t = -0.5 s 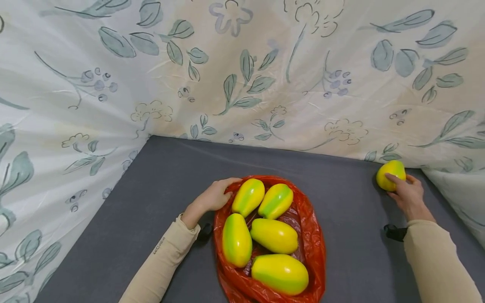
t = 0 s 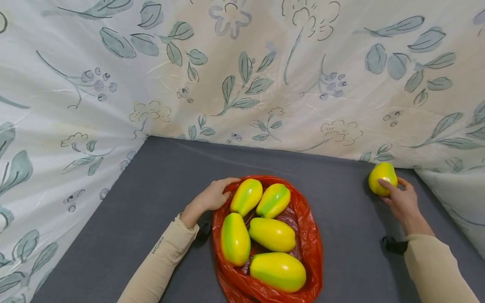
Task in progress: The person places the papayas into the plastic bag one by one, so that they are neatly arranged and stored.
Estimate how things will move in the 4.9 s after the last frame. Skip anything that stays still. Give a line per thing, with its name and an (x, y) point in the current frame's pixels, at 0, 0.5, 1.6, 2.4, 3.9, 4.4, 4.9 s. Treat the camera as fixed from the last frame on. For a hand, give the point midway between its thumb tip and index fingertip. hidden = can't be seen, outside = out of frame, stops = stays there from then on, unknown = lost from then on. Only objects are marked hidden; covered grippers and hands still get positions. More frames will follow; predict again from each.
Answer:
yellow-green papaya: (383, 179) (368, 179) (344, 183) (326, 197) (305, 217) (302, 219) (300, 222)
right hand: (394, 177) (379, 179) (354, 183) (339, 196) (318, 212) (313, 213) (310, 216)

